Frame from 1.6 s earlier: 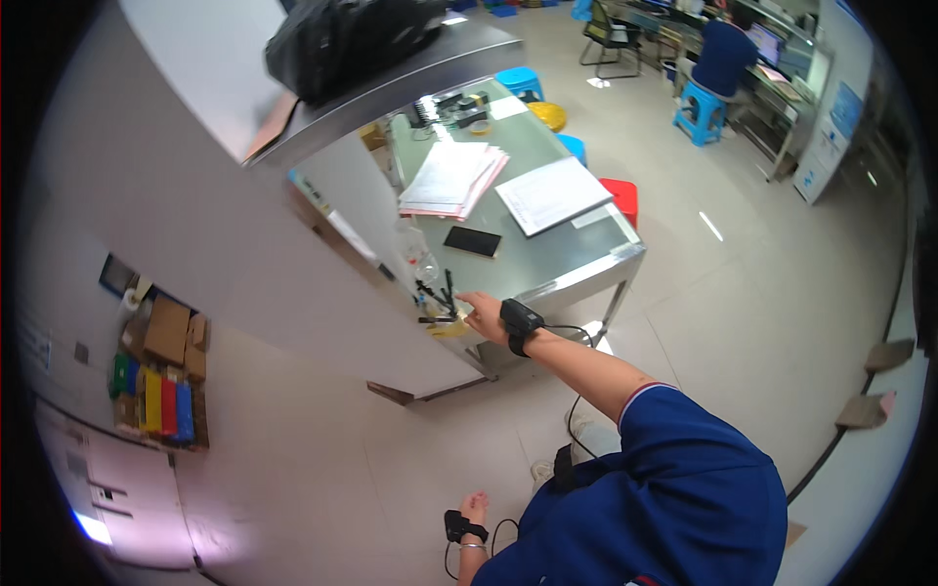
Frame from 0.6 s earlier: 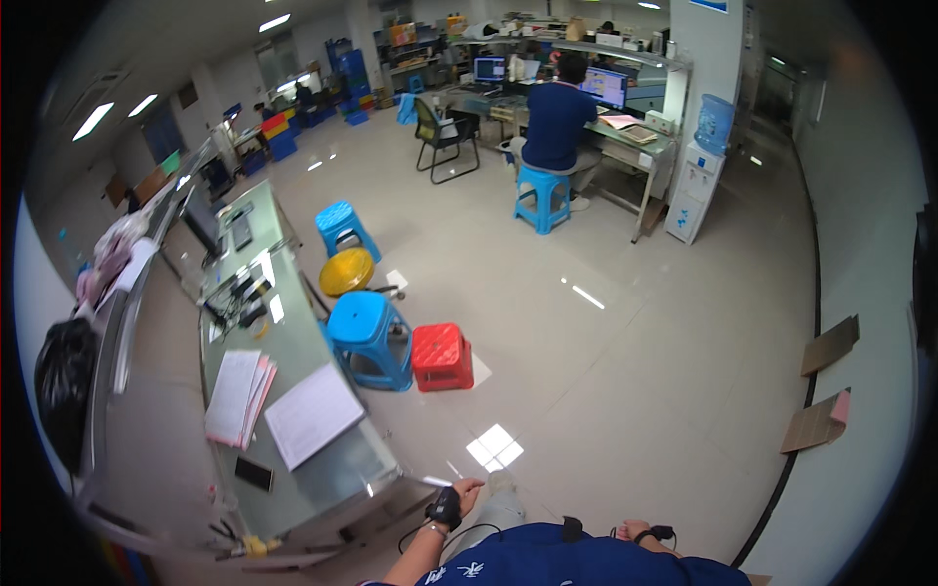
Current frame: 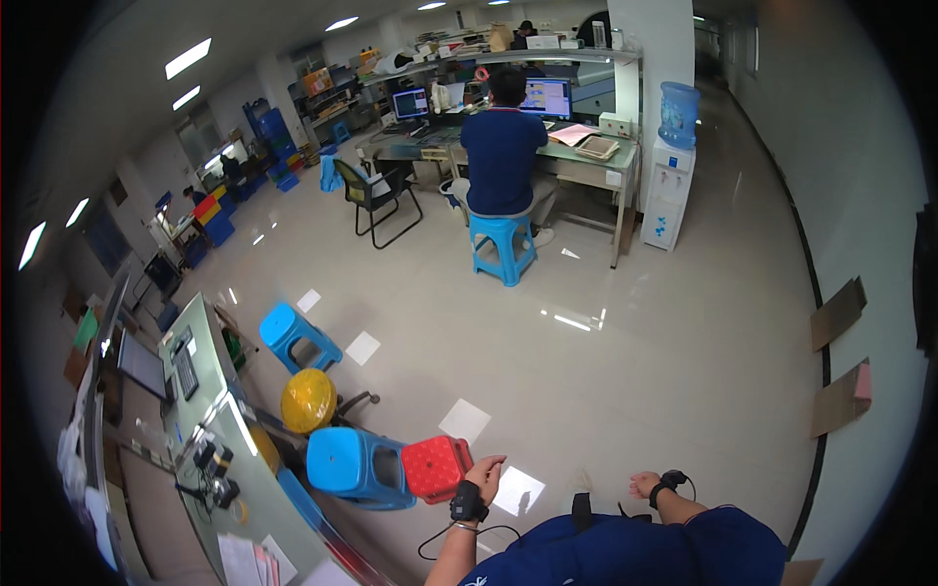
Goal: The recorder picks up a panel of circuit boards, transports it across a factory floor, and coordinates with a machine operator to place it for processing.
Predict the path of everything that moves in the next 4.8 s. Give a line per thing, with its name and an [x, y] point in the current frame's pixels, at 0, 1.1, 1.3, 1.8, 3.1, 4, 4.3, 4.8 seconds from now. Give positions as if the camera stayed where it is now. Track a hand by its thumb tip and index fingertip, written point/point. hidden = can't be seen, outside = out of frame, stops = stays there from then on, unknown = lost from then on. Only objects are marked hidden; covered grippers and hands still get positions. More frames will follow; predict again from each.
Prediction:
left hand: [497, 466]/[501, 458] [368, 383]/[371, 384] [359, 338]/[362, 339] [342, 350]/[346, 352] [283, 282]/[286, 286] [290, 224]/[294, 226] [299, 214]/[301, 217] [327, 171]/[329, 173]
right hand: [635, 480]/[629, 480] [502, 360]/[502, 363] [473, 326]/[472, 330] [434, 286]/[435, 288] [330, 235]/[330, 237] [339, 200]/[340, 203] [349, 183]/[348, 185] [353, 171]/[355, 174]

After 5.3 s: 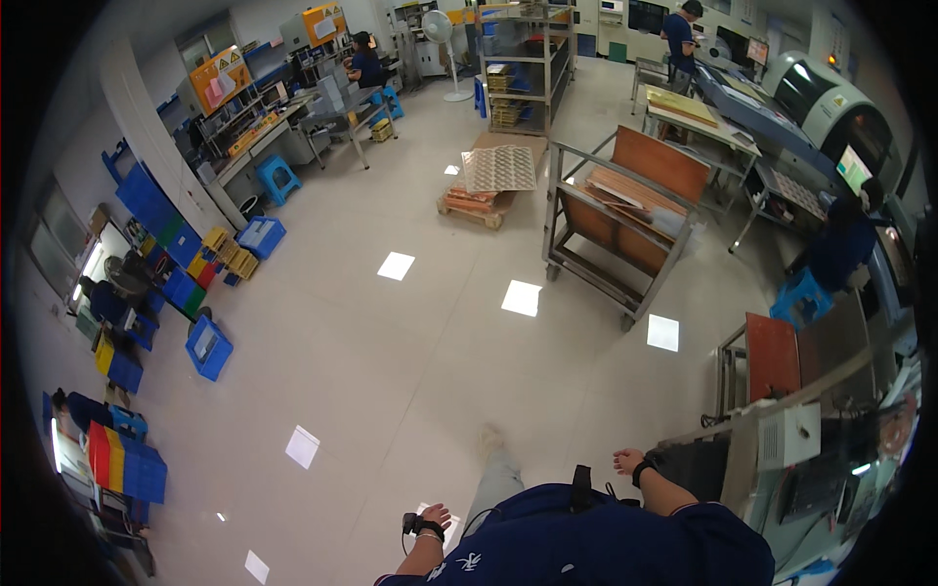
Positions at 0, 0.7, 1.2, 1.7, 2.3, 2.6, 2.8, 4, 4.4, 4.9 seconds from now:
left hand: [437, 505]/[440, 504] [440, 346]/[444, 347] [456, 307]/[459, 307] [444, 237]/[448, 239] [470, 263]/[469, 264] [497, 263]/[495, 267] [534, 311]/[534, 314] [600, 519]/[596, 521] outside outside
right hand: [620, 458]/[613, 455] [583, 370]/[577, 371] [583, 268]/[579, 271] [555, 275]/[553, 279] [512, 282]/[514, 283] [466, 351]/[467, 353] [449, 381]/[452, 386] outside outside outside

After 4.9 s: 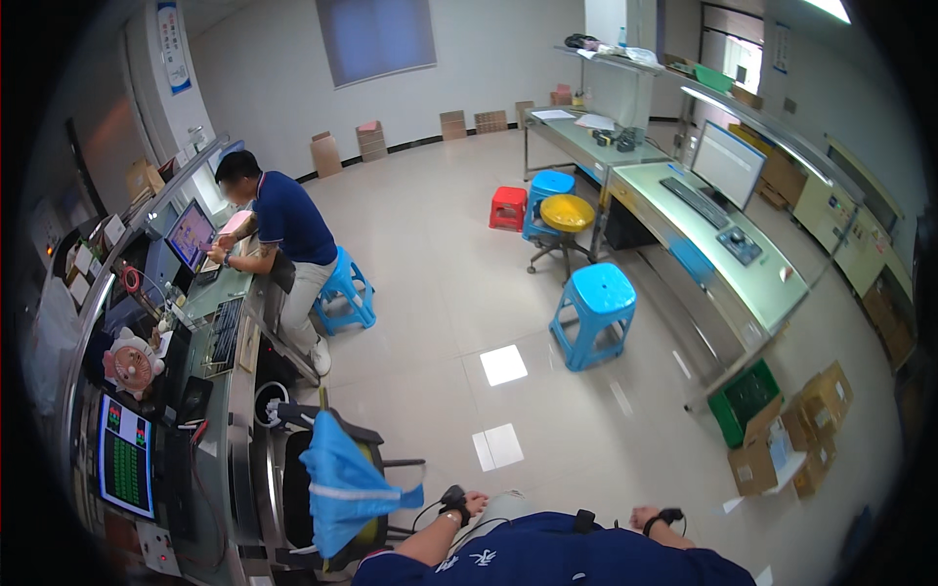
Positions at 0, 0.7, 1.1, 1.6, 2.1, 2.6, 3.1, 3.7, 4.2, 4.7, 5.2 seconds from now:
left hand: [482, 499]/[487, 498] [441, 336]/[443, 337] [426, 321]/[428, 323] [407, 253]/[409, 257] [428, 191]/[431, 194] [431, 176]/[434, 180] [452, 141]/[454, 143] [475, 130]/[475, 134] [491, 117]/[489, 121] [518, 107]/[517, 113] [522, 108]/[521, 111]
right hand: [634, 508]/[628, 511] [579, 340]/[578, 345] [547, 270]/[547, 274] [510, 219]/[508, 222] [513, 213]/[514, 216] [498, 156]/[497, 158] [512, 141]/[511, 144] [504, 116]/[504, 117] [497, 111]/[497, 111] [495, 120]/[492, 118] [492, 123]/[492, 122]

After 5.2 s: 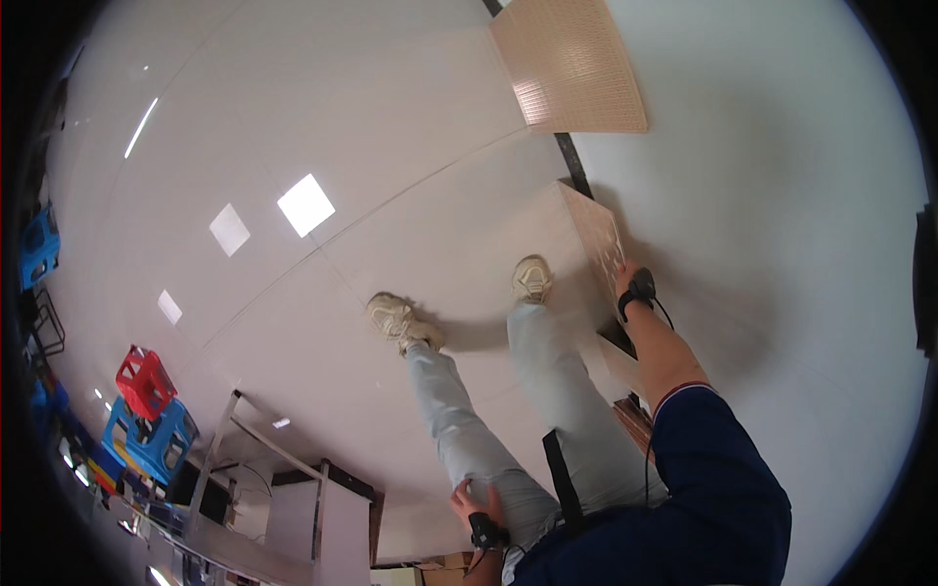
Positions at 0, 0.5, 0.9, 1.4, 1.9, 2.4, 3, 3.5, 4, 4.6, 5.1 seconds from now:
copper circuit board panel with oval patterns: [598, 246] [380, 215] hidden hidden hidden hidden hidden hidden hidden hidden hidden
left hand: [491, 490]/[467, 485] [393, 472]/[378, 459] [179, 580]/[163, 553] unknown
right hand: [620, 265]/[630, 267] [604, 305]/[578, 280] unknown

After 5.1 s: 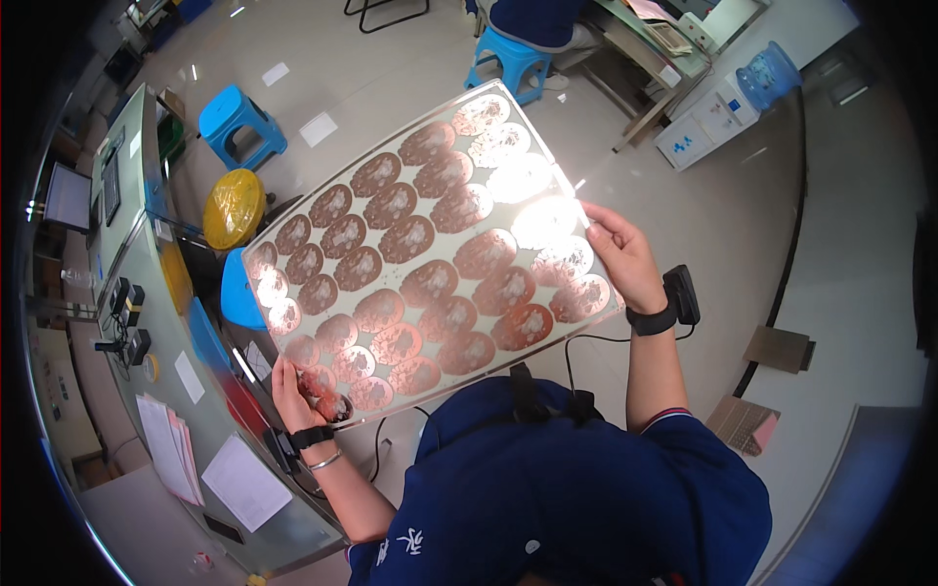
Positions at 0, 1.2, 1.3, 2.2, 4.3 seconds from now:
copper circuit board panel with oval patterns: [429, 255] [420, 247] [420, 246] [464, 281] [441, 135]
left hand: [286, 363]/[289, 359] [279, 365]/[289, 366] [278, 363]/[288, 363] [309, 348]/[308, 333] [424, 311]/[399, 269]
right hand: [591, 230]/[577, 211] [610, 233]/[599, 210] [612, 231]/[601, 209] [651, 205]/[642, 193] [564, 216]/[551, 186]

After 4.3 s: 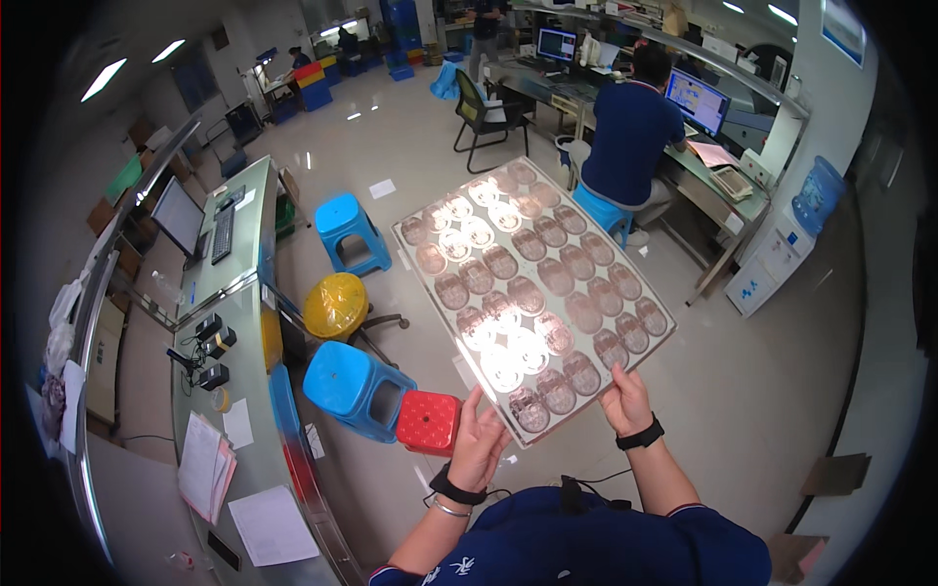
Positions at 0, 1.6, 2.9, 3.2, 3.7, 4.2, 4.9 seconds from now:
copper circuit board panel with oval patterns: [532, 293] [499, 306] [483, 299] [472, 294] [468, 298] [467, 300] [477, 311]
left hand: [498, 422]/[485, 390] [443, 440]/[432, 402] [436, 436]/[426, 408] [421, 428]/[420, 411] stops
right hand: [618, 363]/[611, 339] [629, 367]/[619, 366] [621, 373]/[612, 379] [611, 373]/[601, 377] [609, 365]/[598, 367] [609, 365]/[599, 370] [610, 366]/[594, 361]

